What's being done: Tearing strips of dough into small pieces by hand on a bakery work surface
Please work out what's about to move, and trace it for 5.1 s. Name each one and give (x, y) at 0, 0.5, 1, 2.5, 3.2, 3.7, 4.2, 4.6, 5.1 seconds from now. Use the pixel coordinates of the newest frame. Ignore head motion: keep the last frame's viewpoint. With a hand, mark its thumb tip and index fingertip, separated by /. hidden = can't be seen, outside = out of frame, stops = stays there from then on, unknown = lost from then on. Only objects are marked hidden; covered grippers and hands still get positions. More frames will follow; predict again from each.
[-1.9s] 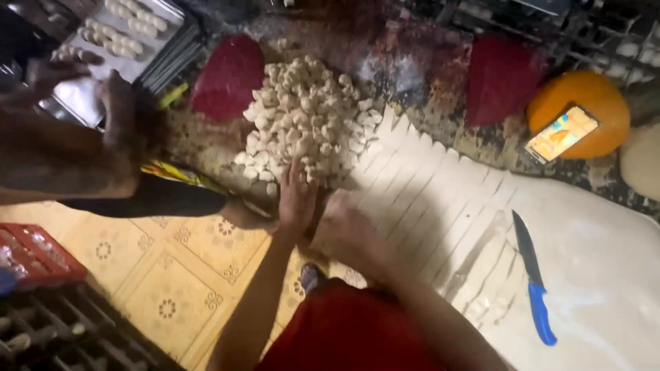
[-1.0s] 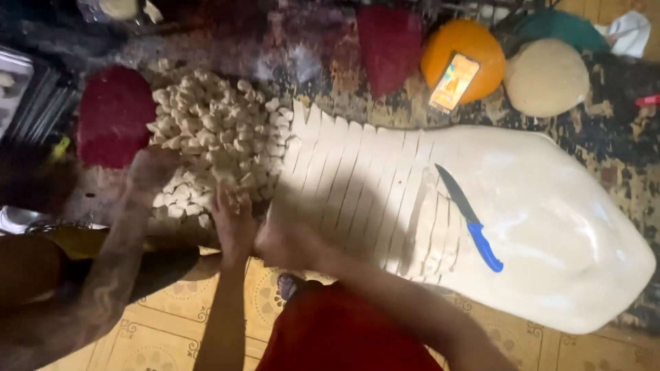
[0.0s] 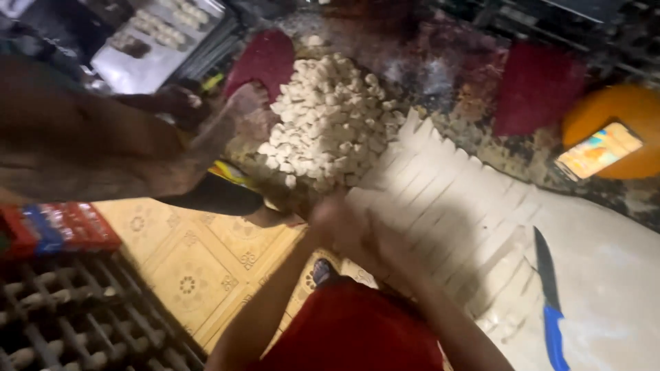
dough strip: (499, 286) (499, 286) (499, 286) (464, 284) (391, 270) (417, 249) (383, 250) (333, 223) (393, 260)
left hand: (349, 210)/(342, 198) (351, 233)/(348, 246) (321, 196)/(318, 189) (426, 289)/(428, 276) (373, 255)/(375, 248) (340, 235)/(344, 233) (335, 219)/(327, 232) (329, 181)/(319, 177) (340, 213)/(331, 228)
right hand: (357, 222)/(362, 217) (351, 258)/(354, 257) (327, 233)/(329, 239) (482, 292)/(509, 267) (389, 286)/(386, 274) (352, 244)/(350, 254) (327, 240)/(334, 227) (331, 233)/(327, 232) (325, 243)/(338, 228)

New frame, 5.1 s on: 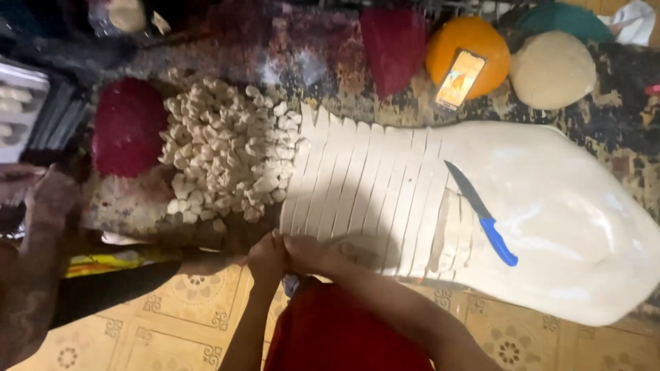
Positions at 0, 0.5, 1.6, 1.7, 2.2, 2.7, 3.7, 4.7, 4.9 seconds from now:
dough strip: (345, 245) (293, 205) (287, 230) (284, 226) (283, 209) (284, 230) (273, 239) (280, 213) (284, 225)
left hand: (278, 227)/(277, 245) (270, 213)/(253, 194) (286, 230)/(282, 233) (282, 223)/(278, 233) (286, 205)/(275, 195) (275, 213)/(276, 227) (257, 188)/(247, 193) (249, 196)/(220, 174) (285, 233)/(279, 235)
right hand: (276, 263)/(282, 242) (283, 196)/(289, 203) (294, 254)/(285, 219) (279, 258)/(285, 232) (281, 218)/(284, 204) (285, 253)/(297, 251) (275, 256)/(283, 254) (275, 196)/(275, 224) (287, 236)/(278, 223)

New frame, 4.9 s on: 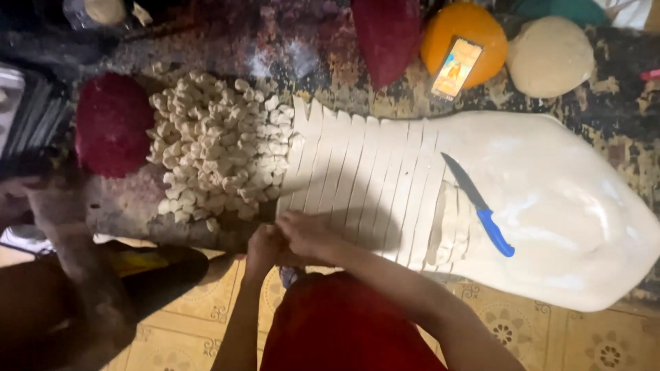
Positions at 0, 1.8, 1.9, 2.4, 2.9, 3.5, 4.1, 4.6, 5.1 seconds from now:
dough strip: (280, 231) (280, 222) (288, 231) (283, 240) (302, 273) (257, 252) (296, 235) (289, 231) (296, 239)
left hand: (282, 238)/(275, 240) (288, 222)/(276, 209) (289, 237)/(287, 241) (272, 214)/(272, 222) (296, 237)/(291, 232) (250, 185)/(234, 175) (289, 222)/(284, 236) (294, 229)/(286, 216) (287, 221)/(284, 239)
right hand: (283, 243)/(275, 229) (273, 224)/(271, 226) (286, 246)/(285, 230) (278, 253)/(267, 242) (295, 249)/(277, 228) (273, 232)/(269, 232) (292, 243)/(297, 241) (306, 231)/(296, 212) (296, 259)/(304, 243)

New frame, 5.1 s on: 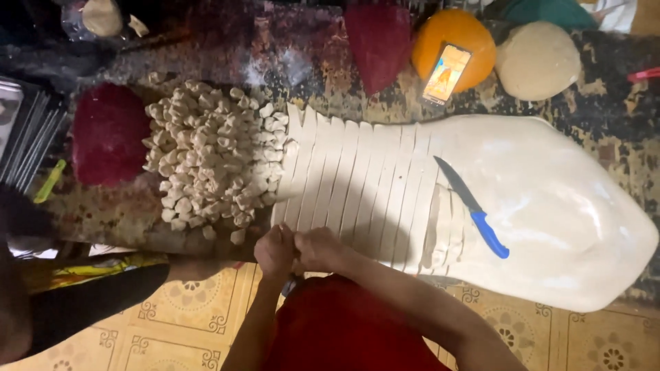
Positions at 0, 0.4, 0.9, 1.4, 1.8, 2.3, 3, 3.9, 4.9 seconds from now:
dough strip: (293, 239) (303, 215) (315, 243) (240, 280) (321, 274) hidden hidden hidden hidden
dough strip: (441, 227) (441, 227) (441, 227) (441, 227) (441, 227) (449, 224) (415, 246) (303, 242) (269, 249)
left hand: (284, 222)/(282, 240) (269, 197)/(256, 192) (304, 230)/(305, 233) (214, 206)/(189, 184) (330, 256)/(329, 250) (444, 228)/(437, 237) (404, 254)/(398, 250) (270, 254)/(271, 259) (271, 255)/(263, 246)
right hand: (293, 259)/(301, 243) (300, 210)/(290, 207) (316, 254)/(318, 241) (248, 271)/(253, 263) (324, 252)/(330, 246) (488, 218)/(486, 211) (438, 245)/(446, 214) (322, 256)/(316, 238) (270, 275)/(256, 251)

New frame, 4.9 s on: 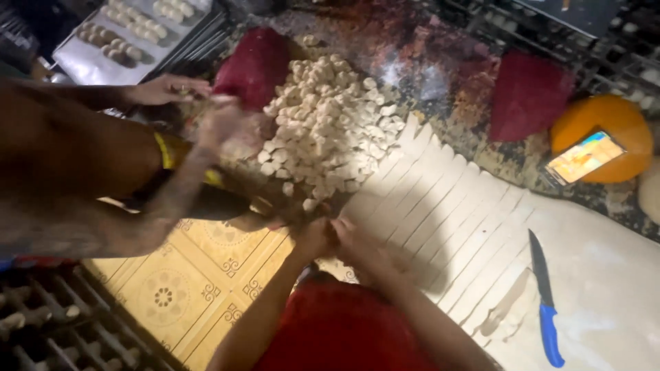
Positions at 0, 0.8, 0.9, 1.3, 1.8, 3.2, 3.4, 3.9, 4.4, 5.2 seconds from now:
dough strip: (335, 229) (342, 216) (366, 209) (344, 233) (367, 211) (337, 235) (370, 200) (360, 218) (343, 221) (349, 222)
left hand: (339, 235)/(334, 224) (324, 181)/(318, 184) (335, 195)/(331, 189) (344, 223)/(337, 237) (328, 186)/(320, 174) (339, 182)/(331, 195) (330, 178)/(326, 175) (352, 217)/(348, 219) (337, 198)/(335, 210) (349, 208)/(344, 221)
right hand: (335, 252)/(332, 225) (344, 224)/(336, 217) (360, 201)/(346, 196) (339, 253)/(347, 232) (344, 202)/(338, 224) (347, 258)/(347, 237) (355, 206)/(353, 209) (357, 235)/(362, 215) (341, 243)/(350, 237) (349, 235)/(358, 223)

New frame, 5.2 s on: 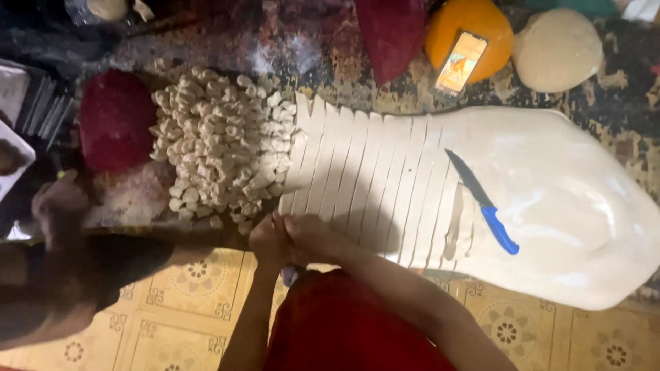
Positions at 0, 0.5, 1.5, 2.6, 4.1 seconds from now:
dough strip: (280, 227) (250, 234) (246, 274) (246, 270) (300, 238)
left hand: (275, 214)/(277, 228) (234, 190)/(217, 179) (251, 193)/(244, 200) (238, 196)/(234, 197) (311, 241)/(304, 242)
right hand: (280, 243)/(286, 226) (253, 248)/(251, 239) (274, 246)/(278, 244) (284, 261)/(280, 255) (329, 238)/(329, 233)

